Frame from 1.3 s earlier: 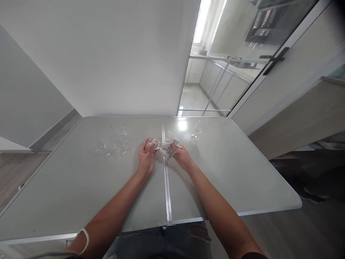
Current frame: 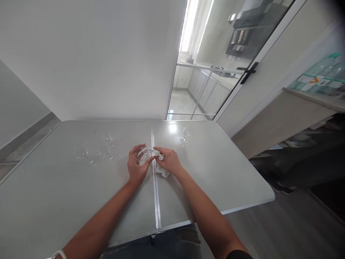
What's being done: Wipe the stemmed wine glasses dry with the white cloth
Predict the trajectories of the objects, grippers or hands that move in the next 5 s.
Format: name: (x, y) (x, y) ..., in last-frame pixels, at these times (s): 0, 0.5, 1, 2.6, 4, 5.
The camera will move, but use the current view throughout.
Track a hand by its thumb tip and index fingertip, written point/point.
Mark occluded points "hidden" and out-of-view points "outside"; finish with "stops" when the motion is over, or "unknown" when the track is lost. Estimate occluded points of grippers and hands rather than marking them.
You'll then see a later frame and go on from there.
white cloth: (163, 170) (163, 161) (201, 148) (123, 164) (152, 154) (160, 159)
clear stemmed wine glass: (148, 154) (161, 150) (207, 134) (197, 135) stops
clear stemmed wine glass: (110, 153) (110, 153) (110, 153) (112, 156) (132, 153) (155, 163)
left hand: (154, 157)/(142, 146) (154, 162)/(143, 147) (156, 161)/(159, 168) (145, 151)/(148, 154) (142, 150)/(136, 152) (158, 165)/(160, 167)
right hand: (155, 156)/(153, 151) (164, 152)/(161, 149) (201, 139)/(203, 140) (116, 151)/(118, 152) (159, 151)/(166, 158) (163, 154)/(157, 143)

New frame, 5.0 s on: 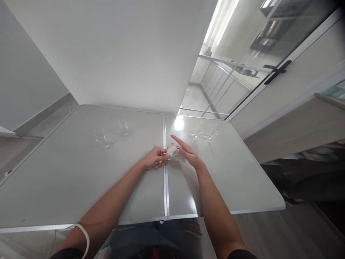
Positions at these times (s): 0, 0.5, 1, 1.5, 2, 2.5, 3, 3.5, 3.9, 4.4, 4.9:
white cloth: (174, 152) (180, 153) (177, 149) (172, 152) (178, 155) (175, 149) (178, 149) (177, 150) (179, 149) (188, 137) (176, 149)
clear stemmed wine glass: (168, 155) (172, 150) (173, 152) (170, 150) (175, 155) (173, 152) (175, 153) (174, 154) (176, 152) (170, 143) (171, 142)
left hand: (171, 157)/(172, 160) (171, 155)/(169, 144) (169, 154)/(170, 156) (164, 153)/(166, 143) (173, 155)/(169, 161) (171, 156)/(171, 148) (175, 155)/(172, 161) (176, 157)/(175, 159) (175, 157)/(176, 157) (169, 149)/(167, 141) (168, 147)/(168, 153)
right hand: (179, 148)/(172, 136) (184, 143)/(178, 131) (180, 156)/(175, 138) (174, 152)/(172, 136) (179, 151)/(176, 140) (179, 139)/(176, 134) (181, 141)/(177, 137) (180, 140)/(176, 138) (181, 140)/(178, 139) (200, 136)/(192, 133) (182, 140)/(170, 142)

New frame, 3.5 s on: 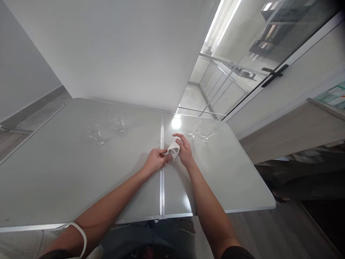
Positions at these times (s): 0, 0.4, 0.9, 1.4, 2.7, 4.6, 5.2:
white cloth: (174, 149) (177, 148) (186, 136) (173, 148) (173, 145) (159, 160) (157, 158)
clear stemmed wine glass: (171, 153) (173, 151) (167, 142) (168, 141) (169, 142) (160, 144) (156, 142)
left hand: (172, 156)/(172, 158) (172, 156)/(172, 156) (166, 148)/(164, 139) (166, 145)/(165, 152) (168, 150)/(165, 155) (156, 141)/(159, 136) (152, 137)/(154, 134)
right hand: (177, 139)/(174, 137) (179, 139)/(176, 138) (197, 135)/(190, 132) (180, 139)/(167, 141) (171, 142)/(167, 141) (161, 149)/(159, 152) (159, 153)/(157, 151)

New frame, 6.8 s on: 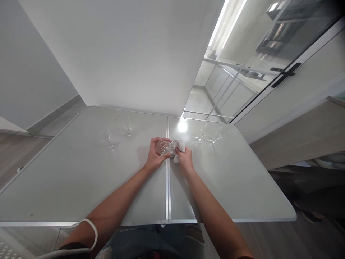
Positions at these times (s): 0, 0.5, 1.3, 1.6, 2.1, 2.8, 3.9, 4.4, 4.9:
white cloth: (178, 150) (179, 153) (181, 152) (191, 161) (195, 162) (175, 160) hidden (169, 156) (166, 156)
clear stemmed wine glass: (164, 147) (166, 143) (189, 141) (200, 140) (185, 144) stops
clear stemmed wine glass: (109, 141) (109, 141) (109, 141) (109, 141) (109, 141) (141, 146) (161, 158) (163, 162) (163, 159)
left hand: (170, 154)/(160, 142) (167, 150)/(157, 139) (171, 153)/(163, 138) (167, 147)/(165, 144) (130, 152)/(128, 150) (146, 152)/(139, 141) (166, 164)/(163, 157) (164, 156)/(164, 168) (165, 165)/(161, 154)
right hand: (175, 147)/(176, 147) (179, 144)/(179, 146) (179, 145)/(178, 144) (191, 143)/(190, 145) (189, 148)/(195, 148) (180, 143)/(178, 148) unknown

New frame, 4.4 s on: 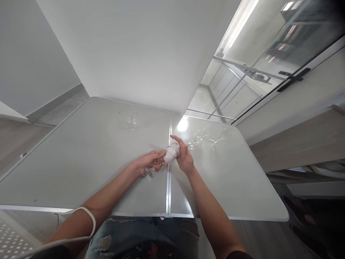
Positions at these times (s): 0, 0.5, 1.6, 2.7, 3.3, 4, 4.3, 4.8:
white cloth: (172, 152) (169, 152) (172, 153) (174, 150) (177, 152) (184, 142) (178, 141) (170, 150)
clear stemmed wine glass: (166, 158) (165, 155) (168, 157) (170, 154) (170, 157) (162, 156) (163, 151) (167, 151)
left hand: (167, 152)/(166, 164) (167, 160)/(163, 150) (169, 155)/(167, 163) (171, 158)/(168, 160) (169, 153)/(168, 165) (164, 148)/(168, 151) (163, 146)/(165, 144) (166, 160)/(168, 155)
right hand: (186, 143)/(171, 136) (179, 142)/(168, 137) (179, 142)/(169, 139) (179, 143)/(172, 139) (182, 143)/(175, 140) (197, 138)/(189, 135) (182, 142)/(182, 135) (167, 154)/(165, 148)

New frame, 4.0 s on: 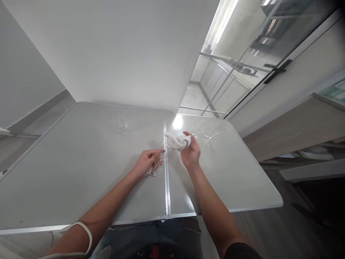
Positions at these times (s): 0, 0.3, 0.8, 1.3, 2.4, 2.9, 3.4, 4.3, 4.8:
white cloth: (178, 142) (173, 141) (165, 151) (162, 148) (159, 158) (156, 162) (155, 159) (170, 152) (173, 155)
clear stemmed wine glass: (157, 158) (158, 152) (162, 153) (160, 149) (155, 148) (151, 150) (147, 150) (146, 149) (168, 146)
left hand: (159, 150)/(163, 152) (158, 148)/(160, 145) (163, 161)/(164, 156) (158, 155)/(157, 152) (151, 146)/(152, 140) (147, 149)/(148, 139) (145, 152)/(144, 139) (149, 153)/(141, 139) (171, 153)/(167, 137)
right hand: (191, 136)/(183, 134) (177, 142)/(176, 134) (163, 156)/(160, 149) (167, 148)/(161, 140) (155, 158)/(157, 158) (151, 162)/(152, 158) (153, 154)/(153, 157) (165, 148)/(166, 152) (167, 156)/(166, 158)

